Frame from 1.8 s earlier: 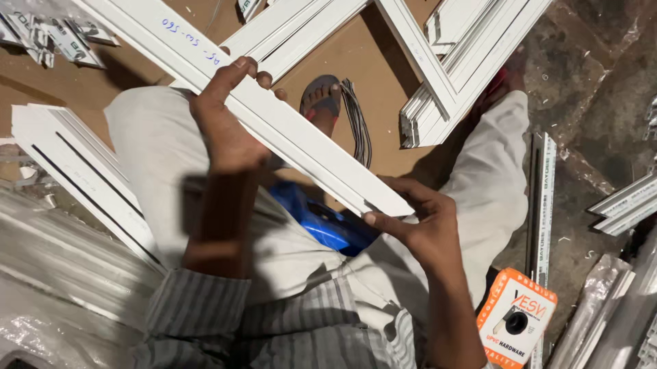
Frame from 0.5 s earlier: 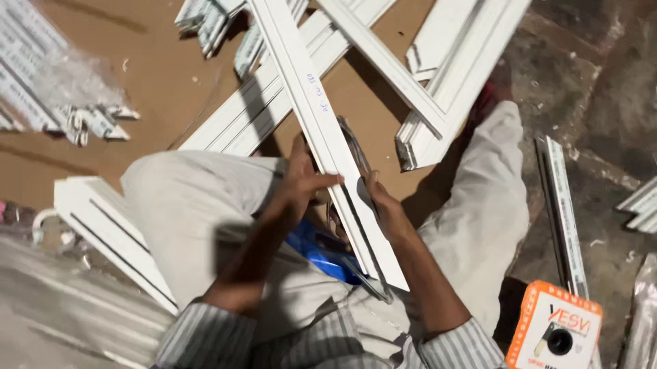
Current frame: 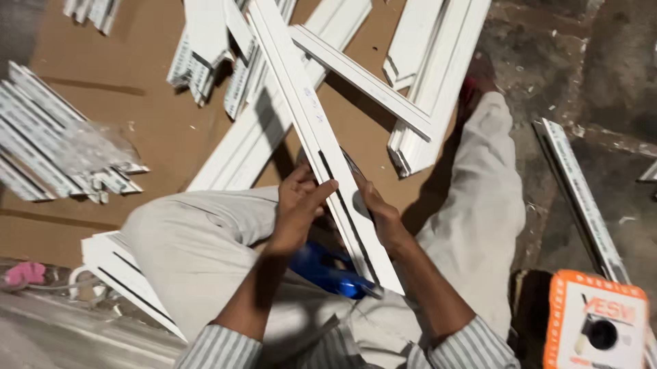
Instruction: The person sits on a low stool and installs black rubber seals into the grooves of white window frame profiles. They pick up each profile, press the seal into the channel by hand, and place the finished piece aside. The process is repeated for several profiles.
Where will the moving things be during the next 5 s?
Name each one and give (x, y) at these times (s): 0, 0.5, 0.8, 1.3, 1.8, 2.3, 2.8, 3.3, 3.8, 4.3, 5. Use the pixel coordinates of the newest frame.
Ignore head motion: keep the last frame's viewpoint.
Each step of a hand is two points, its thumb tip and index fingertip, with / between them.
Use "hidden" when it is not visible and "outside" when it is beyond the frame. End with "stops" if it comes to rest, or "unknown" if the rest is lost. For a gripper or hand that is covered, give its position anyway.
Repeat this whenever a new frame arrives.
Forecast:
white mitred window profile: (320, 133) (305, 154) (308, 168) (315, 145) (115, 165) (111, 319) (122, 314) (125, 299) stops
black rubber seal strip: (351, 225) (317, 188) (306, 186) (306, 150) (199, 244) (107, 323) (117, 315) (123, 302) (128, 296) (124, 303) (126, 303)
left hand: (333, 187)/(330, 167) (278, 110)/(285, 123) (268, 100)/(274, 121) (348, 176)/(319, 149) (179, 191)/(94, 182) (146, 313)/(107, 318) (142, 303)/(101, 319) (142, 298)/(106, 307) (146, 293)/(115, 311) (139, 293)/(113, 315) (145, 294)/(115, 316)
right hand: (369, 181)/(345, 173) (361, 206)/(344, 192) (359, 221)/(330, 207) (343, 224)/(353, 178) (389, 177)/(381, 139) (368, 170)/(377, 147) (351, 187)/(362, 171) (355, 197)/(370, 166) (356, 201)/(370, 168) (345, 203)/(359, 168) (346, 204)/(360, 172)

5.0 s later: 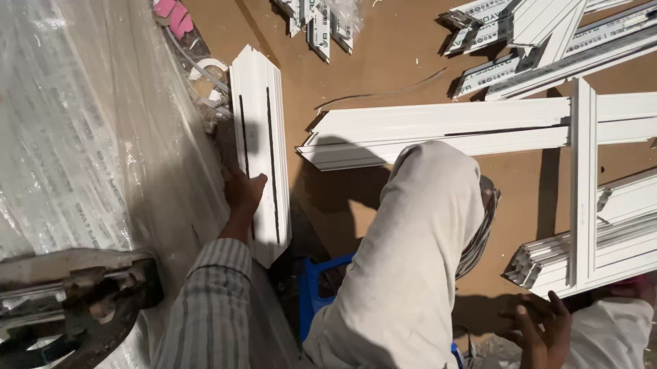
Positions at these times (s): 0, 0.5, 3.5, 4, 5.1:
white mitred window profile: (249, 156) (249, 155) (475, 212) stops
black rubber seal strip: (246, 159) (246, 158) (357, 166) stops
white mitred window profile: (584, 180) (584, 180) (631, 133) (532, 96) (537, 105)
left hand: (269, 170)/(226, 157) (269, 169)/(228, 155) outside/(624, 201) outside/(643, 196) outside
right hand: (521, 309)/(553, 297) (519, 309)/(552, 296) (619, 245)/(621, 235) outside (475, 244)/(485, 240)

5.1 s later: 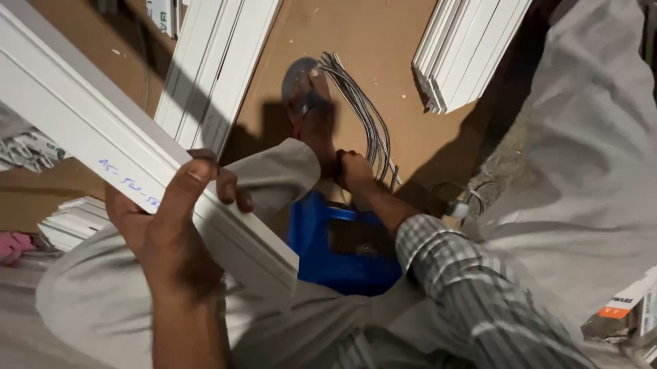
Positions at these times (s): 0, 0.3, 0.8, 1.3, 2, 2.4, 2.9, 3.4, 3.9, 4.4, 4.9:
white mitred window profile: (92, 128) (100, 119) (64, 176) (92, 236) (122, 251) (123, 255) (125, 258) (127, 255) stops
black rubber seal strip: (349, 182) (344, 172) (358, 130) (364, 311) (320, 330) (316, 322) (316, 323) (314, 322) (315, 322) (312, 325) (314, 317)
left hand: (201, 161)/(168, 148) (215, 164)/(187, 149) (201, 223)/(160, 192) (182, 253)/(130, 214) (176, 254)/(131, 215) (175, 261)/(134, 219) (179, 260)/(141, 225) (182, 256)/(148, 223) (192, 253)/(157, 224) (184, 257)/(139, 223) (183, 255)/(139, 224)
right hand: (327, 172)/(334, 155) (335, 150)/(345, 145) (393, 108)/(397, 110) (389, 298)/(386, 284) (331, 336)/(332, 330) (316, 328)/(316, 318) (316, 328)/(316, 321) (316, 328)/(316, 320) (310, 327)/(312, 319) (316, 330)/(319, 325) (317, 319)/(326, 318)

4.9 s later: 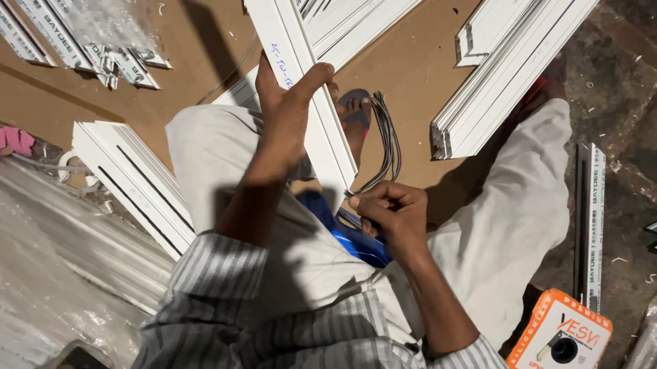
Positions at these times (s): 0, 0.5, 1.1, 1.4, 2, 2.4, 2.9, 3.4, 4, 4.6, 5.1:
white mitred window profile: (291, 59) (290, 59) (289, 42) (299, 42) (326, 48) (337, 63) (378, 61) (400, 93) (408, 82) (132, 71) (135, 191)
black rubber seal strip: (352, 200) (353, 200) (350, 194) (350, 192) (347, 190) (350, 191) (365, 139) (394, 105) (403, 103) (155, 105) (141, 191)
left hand: (328, 71)/(306, 49) (329, 69)/(304, 48) (333, 66)/(304, 34) (340, 73)/(316, 48) (340, 77)/(336, 54) (334, 67)/(351, 65) (364, 102)/(377, 92) (393, 147)/(398, 117) (406, 153)/(394, 95) (206, 140)/(114, 58) (185, 191)/(115, 203)
right hand: (355, 200)/(360, 205) (354, 199)/(359, 205) (348, 187)/(353, 184) (343, 182)/(358, 158) (337, 132)/(349, 133) (351, 180)/(401, 108) (381, 63)/(436, 19) outside outside/(454, 12) (453, 140)/(455, 130) (421, 160)/(426, 131)

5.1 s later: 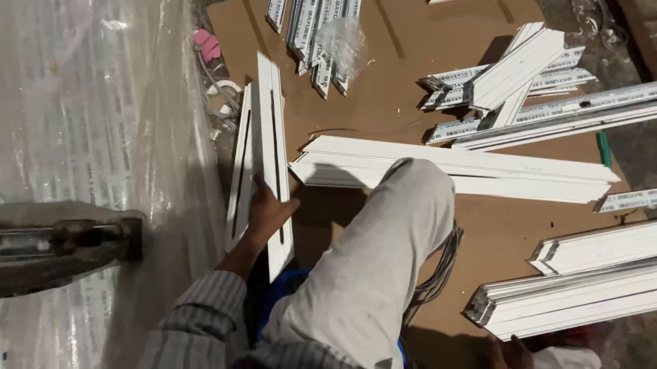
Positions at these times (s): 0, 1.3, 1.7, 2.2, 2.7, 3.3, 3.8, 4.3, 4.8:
white mitred window profile: (274, 164) (263, 152) (264, 152) (267, 150) (267, 150) (277, 145) (277, 141) (276, 137) (281, 142)
black rubber seal strip: (277, 167) (267, 156) (269, 157) (269, 155) (268, 156) (277, 150) (278, 145) stops
left hand: (302, 194)/(254, 159) (282, 185)/(248, 156) (284, 186)/(246, 156) (284, 190)/(259, 156) (289, 189)/(251, 157) (288, 172)/(258, 134) (291, 143)/(253, 124) (287, 140)/(256, 120) (305, 147)/(252, 125)
right hand: (487, 329)/(509, 312) (465, 310)/(475, 295) (461, 309)/(472, 297) (461, 308)/(474, 299) (461, 310)/(476, 299) (459, 305)/(466, 291) (450, 315)/(455, 293) (448, 317)/(448, 288) (460, 318)/(459, 294)

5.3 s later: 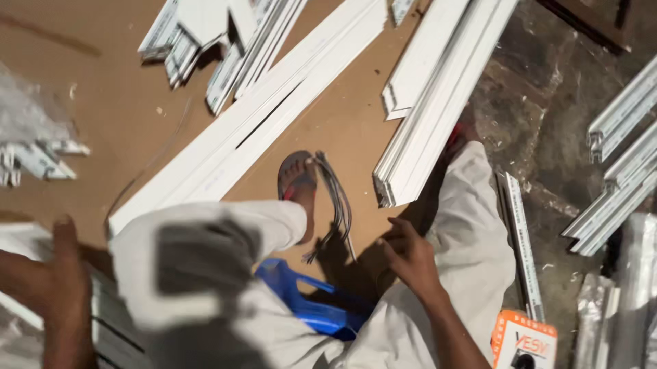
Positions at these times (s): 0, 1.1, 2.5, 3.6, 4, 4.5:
white mitred window profile: (423, 51) (429, 77) (420, 68) (406, 71) (373, 139) (414, 163)
left hand: (71, 223)/outside (435, 91)/(415, 94) (402, 99)/(372, 81) (402, 122)/(370, 105) (367, 199)/(339, 194) (395, 267)/(366, 231)
right hand: (382, 243)/(392, 221) (445, 162)/(461, 139) (465, 127)/(453, 131) (441, 139)/(449, 131) (419, 230)/(420, 223) (389, 170)/(432, 155)

